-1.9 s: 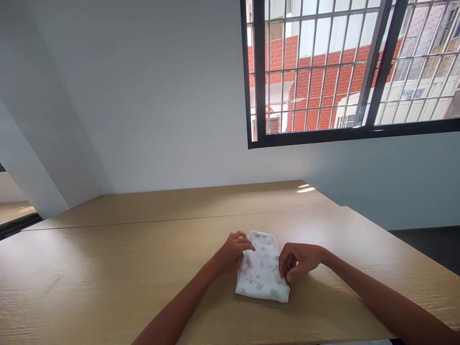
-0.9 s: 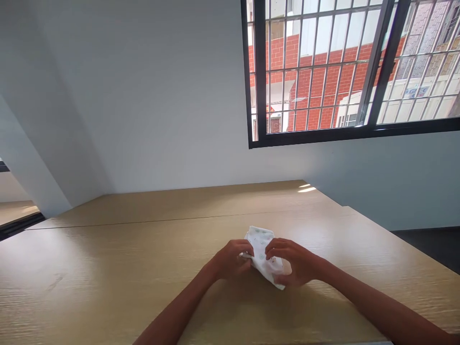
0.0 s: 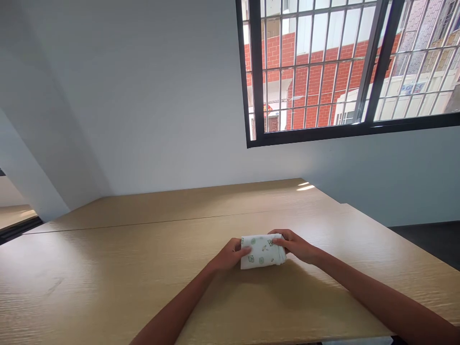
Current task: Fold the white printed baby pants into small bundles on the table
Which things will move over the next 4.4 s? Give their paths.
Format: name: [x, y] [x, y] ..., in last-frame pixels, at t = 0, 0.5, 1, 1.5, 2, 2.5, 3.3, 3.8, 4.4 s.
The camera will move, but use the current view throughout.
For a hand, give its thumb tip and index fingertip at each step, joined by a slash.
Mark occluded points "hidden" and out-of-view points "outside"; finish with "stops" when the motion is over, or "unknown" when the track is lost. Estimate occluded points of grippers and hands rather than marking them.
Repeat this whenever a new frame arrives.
white printed baby pants: [262, 251] [264, 266] [266, 276] [261, 271] stops
left hand: [254, 249]/[254, 251] [252, 257]/[252, 256] [261, 281]/[261, 261] [256, 264]/[256, 257] [255, 266]/[259, 252] [255, 273]/[265, 254] [261, 291]/[266, 248] [260, 285]/[264, 250] [257, 275]/[263, 251]
right hand: [272, 240]/[268, 243] [271, 253]/[266, 251] [273, 262]/[270, 260] [274, 281]/[261, 250] [273, 272]/[261, 240] [272, 262]/[263, 248] [273, 279]/[260, 251] [271, 266]/[261, 251] [273, 276]/[261, 252]

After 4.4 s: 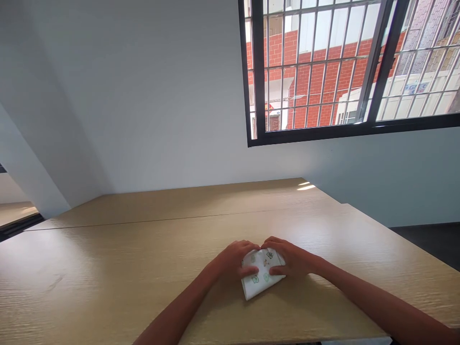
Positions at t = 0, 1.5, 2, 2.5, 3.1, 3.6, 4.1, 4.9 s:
left hand: [258, 274]/[263, 251] [258, 272]/[262, 251] [259, 283]/[263, 251] [258, 272]/[262, 251] [259, 276]/[263, 251] [257, 268]/[262, 251] [257, 267]/[262, 252] [254, 271]/[260, 258]
right hand: [273, 275]/[262, 251] [272, 264]/[262, 252] [272, 261]/[262, 252] [273, 267]/[262, 252] [272, 265]/[262, 252] [274, 274]/[261, 252] [274, 274]/[261, 253] [275, 266]/[269, 259]

